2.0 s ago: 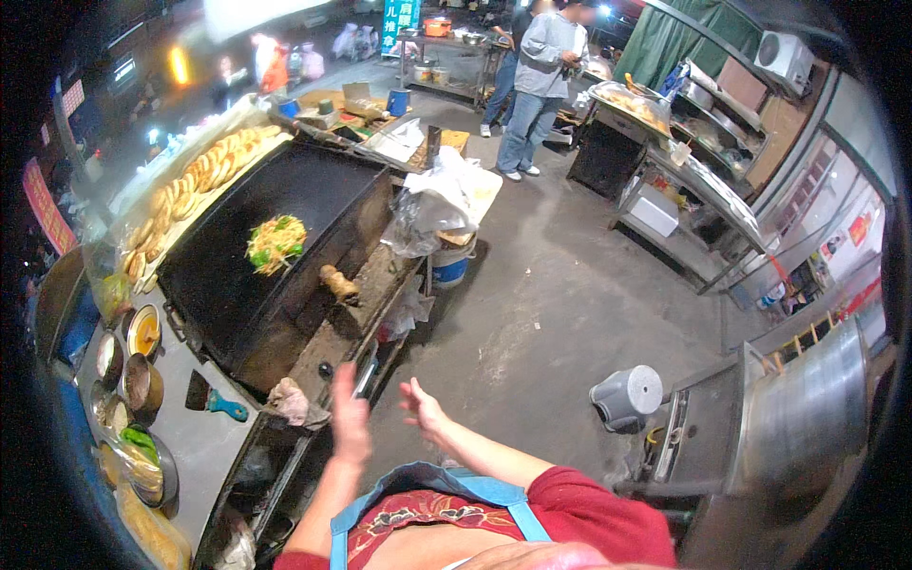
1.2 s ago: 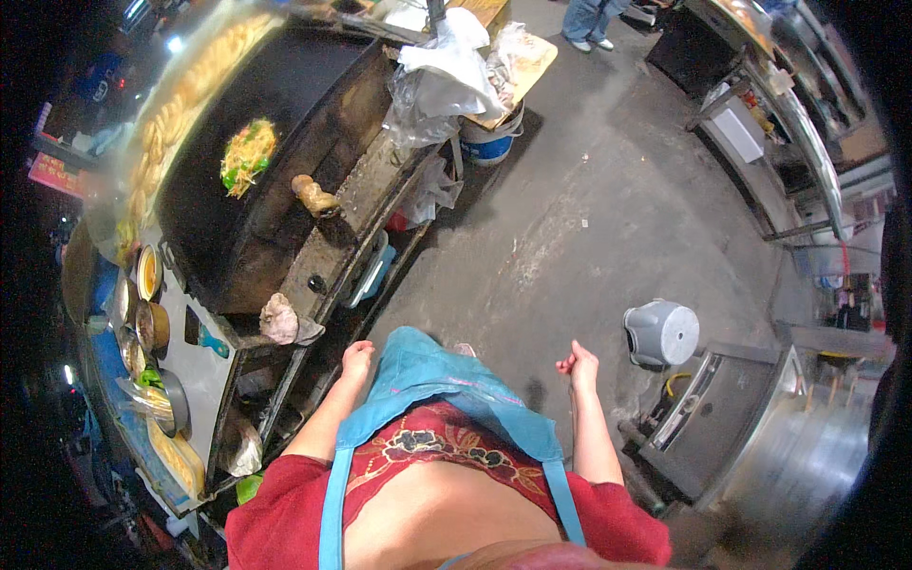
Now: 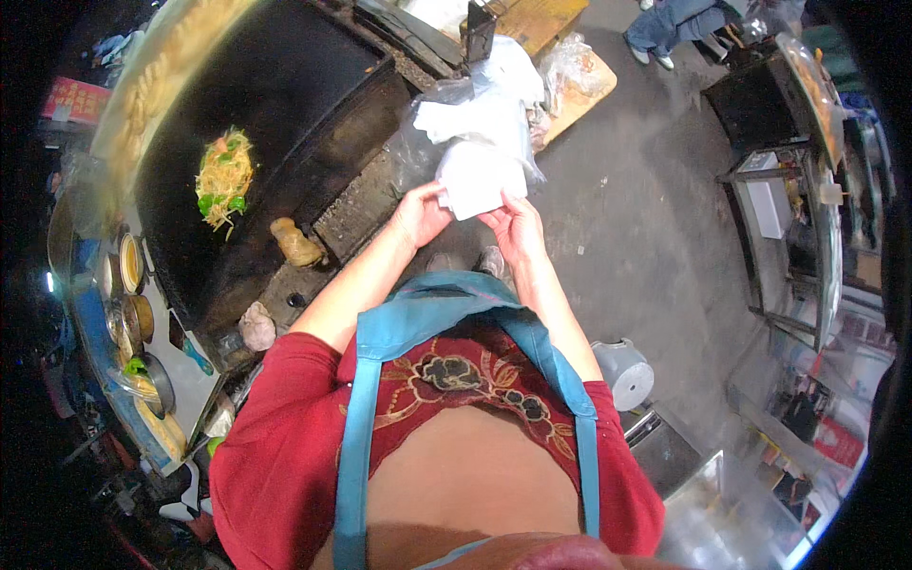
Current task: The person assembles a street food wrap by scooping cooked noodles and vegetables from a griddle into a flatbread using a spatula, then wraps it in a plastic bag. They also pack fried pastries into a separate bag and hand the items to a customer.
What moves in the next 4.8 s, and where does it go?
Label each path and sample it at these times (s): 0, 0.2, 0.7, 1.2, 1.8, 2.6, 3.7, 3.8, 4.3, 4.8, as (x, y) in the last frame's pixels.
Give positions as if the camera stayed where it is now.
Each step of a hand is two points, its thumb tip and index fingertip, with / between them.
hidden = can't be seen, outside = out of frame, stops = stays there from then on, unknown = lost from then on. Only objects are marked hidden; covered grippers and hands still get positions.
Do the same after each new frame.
clear plastic bag: hidden hidden (491, 123) (488, 124) (526, 123) (551, 152) (522, 144) (519, 144) (516, 146) (517, 153)
bundle of white bags: (477, 142) (472, 139) (457, 133) (455, 131) (461, 116) stops
left hand: (442, 185)/(457, 175) (434, 168)/(457, 161) (431, 176)/(447, 169) (428, 184)/(447, 182) (476, 187)/(498, 183) (496, 131)/(566, 127) (530, 187)/(536, 185) (532, 188)/(532, 187) (535, 187)/(530, 187) (531, 189)/(524, 190)
right hand: (506, 193)/(494, 183) (522, 189)/(519, 200) (501, 135)/(494, 135) (504, 138)/(498, 136) (552, 129)/(566, 131) (502, 170)/(533, 126) (542, 182)/(544, 176) (540, 181)/(541, 177) (537, 179)/(535, 182) (534, 195)/(530, 192)

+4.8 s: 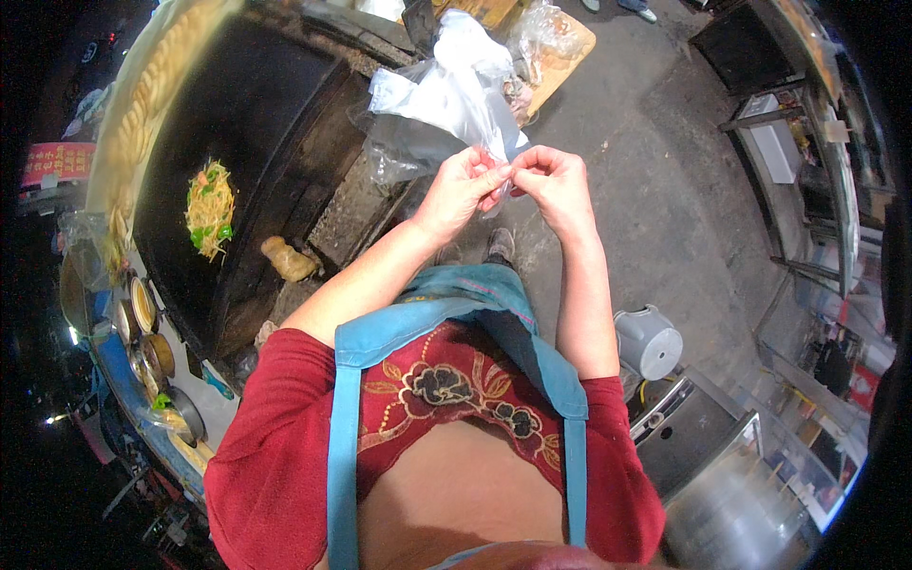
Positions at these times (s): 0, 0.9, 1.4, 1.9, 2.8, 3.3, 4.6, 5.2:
clear plastic bag: (487, 131) (526, 229) (692, 281) (729, 291) (775, 131) (790, 121) (798, 51) (779, 30)
left hand: (507, 166)/(502, 169) (540, 284)/(536, 296) (703, 218)/(713, 201) (732, 251)/(720, 276) (781, 114)/(778, 146) (806, 101)/(802, 129) (806, 51)/(804, 51) outside
right hand: (514, 172)/(511, 170) (554, 234)/(549, 230) (700, 303)/(706, 300) (733, 316)/(739, 317) (777, 124)/(785, 125) (802, 117)/(799, 117) (803, 60)/(804, 57) unknown

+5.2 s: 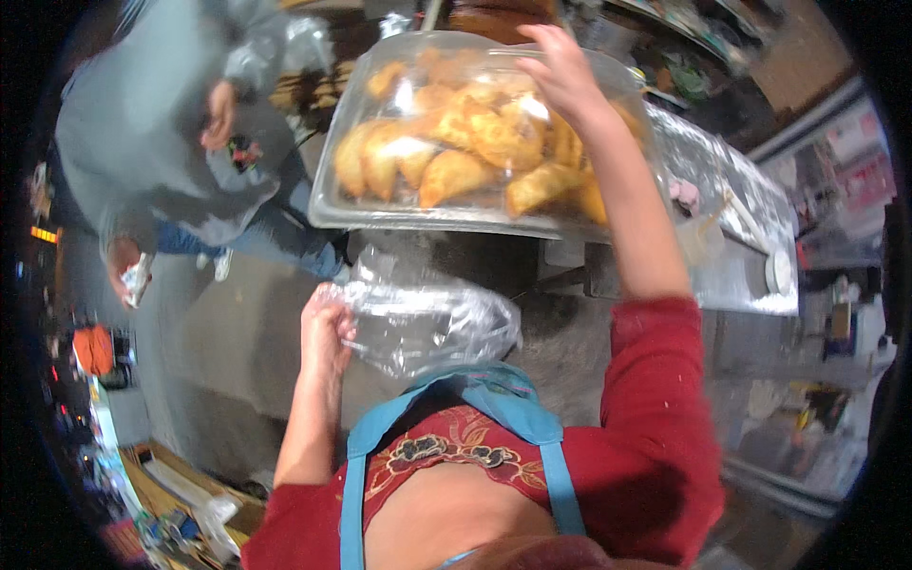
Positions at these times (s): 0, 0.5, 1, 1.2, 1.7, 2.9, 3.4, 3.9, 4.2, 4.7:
clear plastic bag: (425, 321) (412, 347) (450, 338) (463, 340) (471, 347) (402, 338) (337, 353) (320, 299) (329, 281) (331, 258)
clear plastic tray cover: (484, 135) (501, 124) (594, 55) (697, 109) (802, 298) (667, 249) (643, 217) stops
round orange fried cake: (639, 200) (639, 200) (639, 200) (639, 200) (639, 200) (639, 200) (535, 218) (562, 213) (552, 218) (528, 230)
left hand: (341, 308)/(337, 296) (335, 329)/(331, 322) (377, 310)/(378, 304) (401, 301)/(402, 295) (412, 319)/(412, 322) (326, 296)/(343, 286) (303, 304)/(318, 312) (256, 235)/(276, 245) (245, 219)/(261, 226) (248, 207)/(269, 206)
right hand: (521, 53)/(525, 29) (497, 30)/(494, 18) outside unknown

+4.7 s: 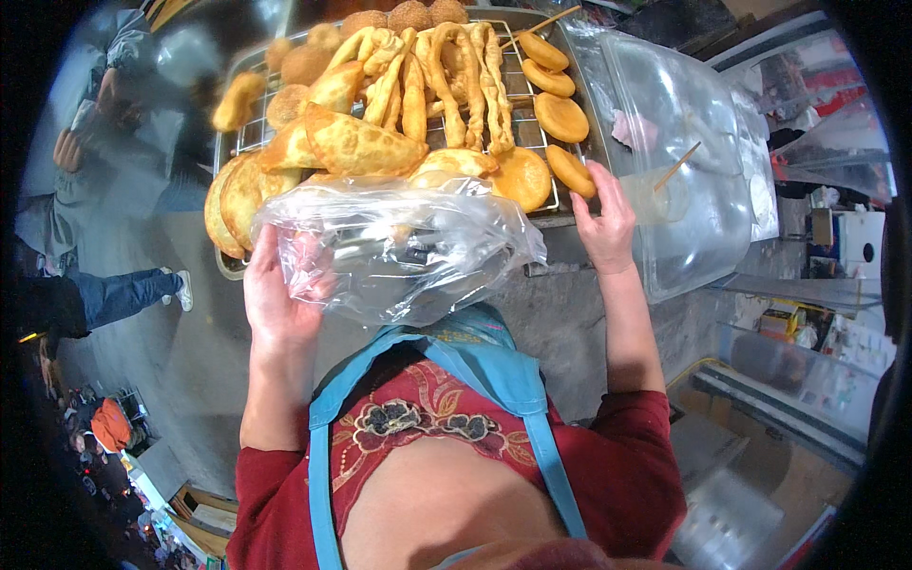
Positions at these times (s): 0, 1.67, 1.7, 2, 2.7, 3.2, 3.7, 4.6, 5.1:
clear plastic bag: (399, 249) (331, 228) (327, 233) (334, 233) (272, 231) (251, 253) (223, 258) (184, 185) (192, 193)
round orange fried cake: (570, 171) hidden hidden (475, 110) stops
half-moon fried pastry: (362, 145) (327, 221) (300, 257) (334, 240) (245, 228) hidden hidden (155, 206) (168, 220)
half-moon fried pastry: (292, 145) (292, 145) (292, 145) (292, 145) (296, 143) (277, 214) (295, 231) (213, 182) (219, 188)
sesame ball: (306, 66) (306, 66) (306, 66) (306, 66) (306, 66) (306, 66) (306, 66) (302, 60) (235, 95)
left hand: (270, 223)/(297, 213) (254, 225)/(279, 217) (255, 222)/(281, 214) (293, 251)/(292, 228) (220, 244)/(220, 234) (202, 254)/(193, 218) (173, 246)/(172, 215) (54, 253)/(122, 157) (60, 241)/(118, 151)
right hand: (580, 192)/(592, 163) (390, 264)/(312, 151) (391, 298)/(296, 200) (387, 248)/(337, 212) (320, 152)/(296, 112) (321, 201)/(240, 174) (303, 248)/(253, 201) (319, 62)/(310, 44) (283, 94)/(238, 74)

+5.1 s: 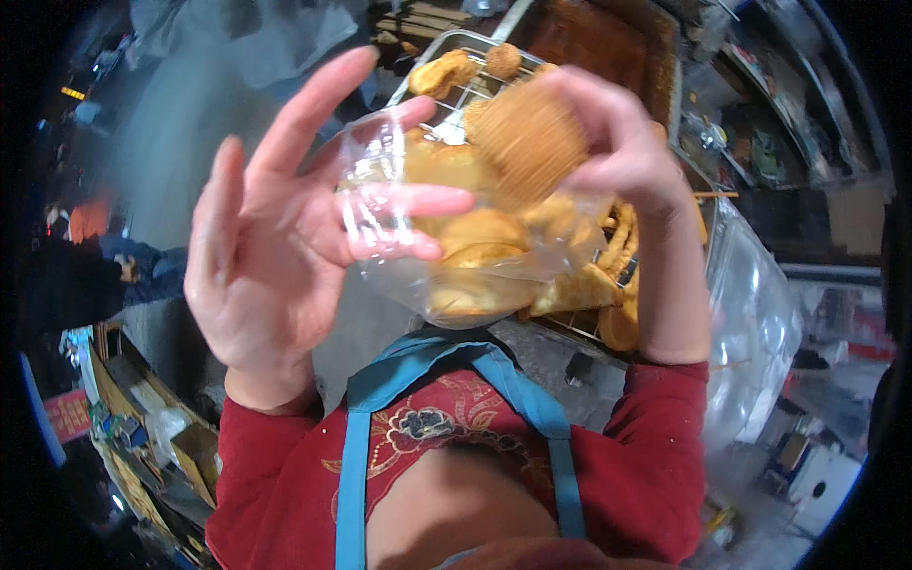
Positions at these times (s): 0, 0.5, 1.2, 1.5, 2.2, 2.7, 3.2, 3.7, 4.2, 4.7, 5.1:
clear plastic bag: (470, 242) (520, 252) (487, 291) (650, 424) (793, 446) (487, 339) (444, 330) (472, 278) (442, 289) (149, 455) (142, 396)
half-moon fried pastry: (477, 295) (519, 300) (484, 333) (483, 342) (479, 363) (477, 376) (445, 386) (434, 398) (337, 439) hidden hidden
half-moon fried pastry: (480, 242) (515, 243) (498, 277) hidden hidden hidden hidden hidden hidden hidden hidden
sesame ball: (527, 140) (471, 264) (467, 292) (452, 292) (462, 275) hidden hidden hidden hidden hidden hidden
sesame ball: (584, 97) (582, 96) (543, 184) (476, 341) (495, 314) hidden hidden hidden hidden hidden hidden
round orange fried cake: (694, 221) (694, 221) (694, 221) (694, 221) (698, 210) (649, 216) (453, 362) (444, 368) (317, 441) (162, 398) hidden
left hand: (213, 129)/(355, 64) (212, 140)/(372, 62) (212, 182)/(364, 82) (192, 189)/(407, 66) (202, 164)/(335, 70) (237, 177)/(417, 94) (215, 171)/(433, 105) (196, 192)/(410, 113) (108, 288)/(273, 182) (87, 314)/(115, 250) (142, 236)/(172, 189)
right hand: (563, 179)/(518, 99) (581, 93)/(594, 89) (585, 207)/(554, 151) (442, 257)/(438, 226) (698, 209)/(705, 206) (701, 228)/(691, 183) (535, 284)/(530, 245) (596, 184)/(592, 189) (681, 192)/(645, 185) (149, 319)/(134, 315) (172, 248)/(163, 247)

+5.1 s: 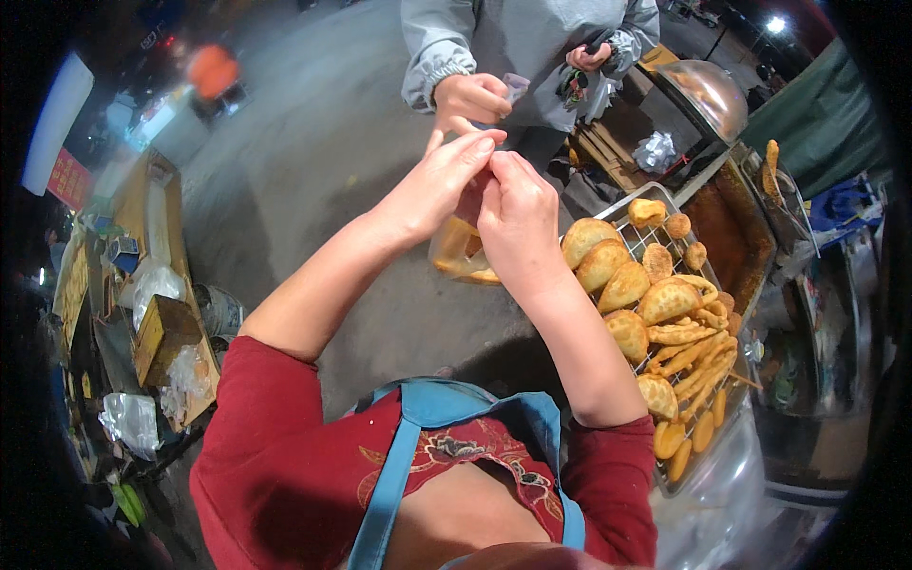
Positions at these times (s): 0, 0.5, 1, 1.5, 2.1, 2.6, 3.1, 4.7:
clear plastic bag: (462, 245) (462, 257) (479, 236) (512, 168) (598, 196) (598, 196) hidden hidden
clear plastic tray cover: (712, 499) (712, 499) (712, 499) (712, 499) (712, 499) (712, 499) (710, 519) outside
purple banknote: (512, 88) (512, 88) (512, 88) (512, 88) (498, 122) (530, 184) (435, 210) (763, 368)
left hand: (486, 141)/(503, 137) (486, 153)/(505, 166) (474, 150)/(491, 159) (472, 117)/(480, 125) (470, 131)/(475, 131) (494, 181)/(504, 186) (415, 201)/(424, 205) (750, 355)/(744, 364)
right hand: (496, 175)/(485, 166) (502, 175)/(497, 170) (485, 233)/(491, 228) (529, 288)/(536, 283) (554, 331)/(563, 327) (684, 498)/(691, 499) (709, 536)/(719, 542) unknown

